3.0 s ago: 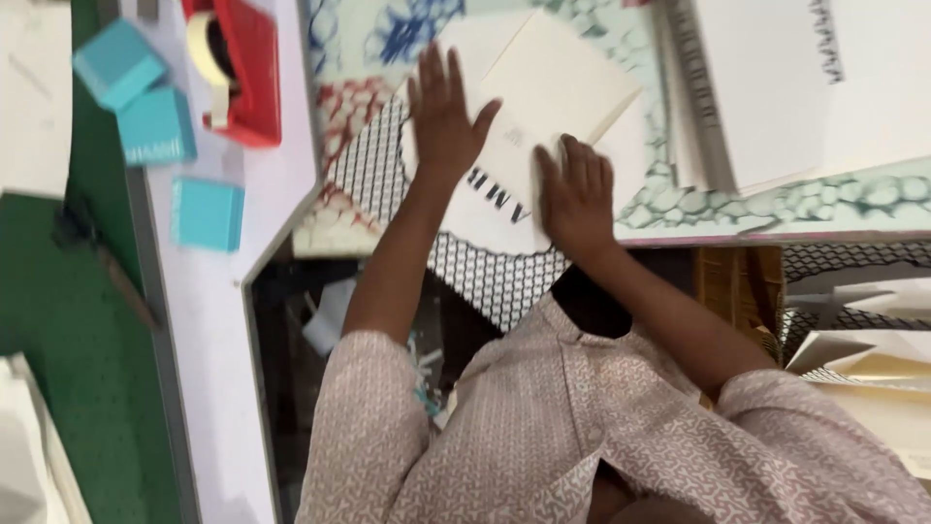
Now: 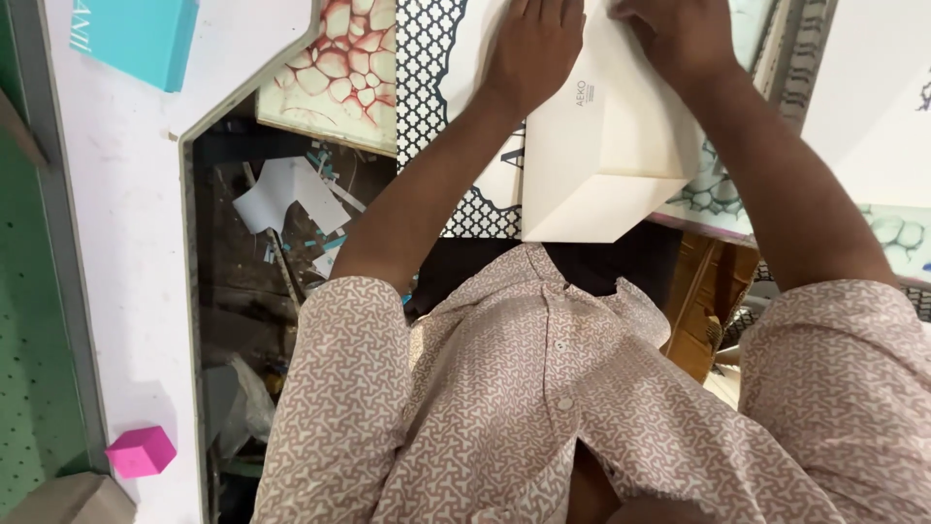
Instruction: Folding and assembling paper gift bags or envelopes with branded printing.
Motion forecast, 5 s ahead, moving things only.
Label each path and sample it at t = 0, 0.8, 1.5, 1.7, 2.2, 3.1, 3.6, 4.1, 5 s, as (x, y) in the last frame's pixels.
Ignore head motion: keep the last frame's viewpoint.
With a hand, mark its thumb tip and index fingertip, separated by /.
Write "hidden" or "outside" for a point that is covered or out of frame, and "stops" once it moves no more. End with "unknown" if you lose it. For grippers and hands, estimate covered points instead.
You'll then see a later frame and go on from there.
white paper gift bag with black lattice print: (541, 116) (506, 101) (507, 106) (505, 101) (463, 109) (464, 120) (464, 70) (460, 51) (838, 36)
left hand: (581, 21)/outside outside (567, 8)/outside (567, 7)/outside outside (520, 33)/outside outside outside (657, 310)/(720, 223)
right hand: (630, 19)/(629, 18) (531, 220)/(565, 140) (626, 184)/(670, 148) (634, 163)/(679, 132) (544, 165)/(560, 107) (512, 39)/outside (517, 154)/(557, 90) (504, 141)/(541, 80) (878, 223)/(864, 201)

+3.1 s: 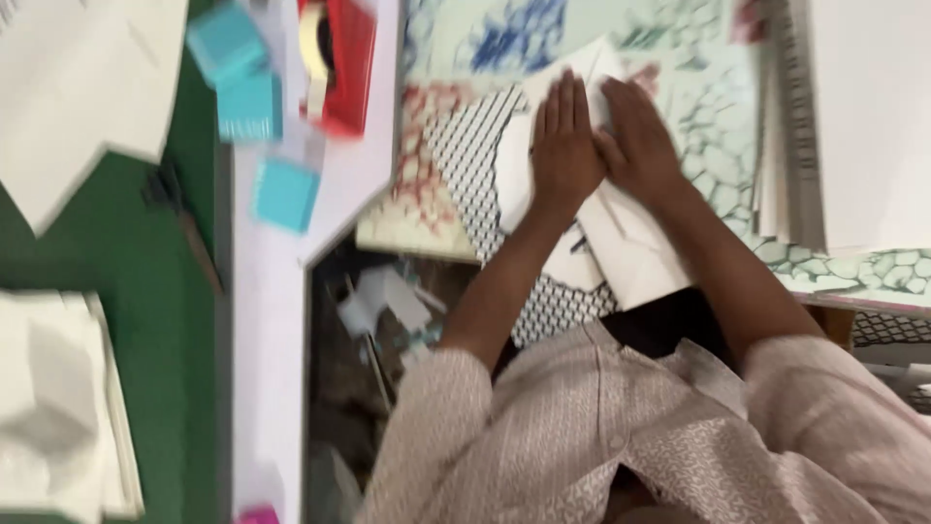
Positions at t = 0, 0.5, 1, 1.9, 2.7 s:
white paper gift bag with black lattice print: (560, 196) (559, 160) (555, 147) (875, 97) outside
left hand: (603, 129)/(577, 86) (623, 66)/(555, 29) (599, 49)/(538, 13) (726, 316)/(768, 242) (671, 310)/(679, 309)
right hand: (596, 134)/(601, 93) (607, 219)/(636, 166) (595, 209)/(622, 160) outside outside

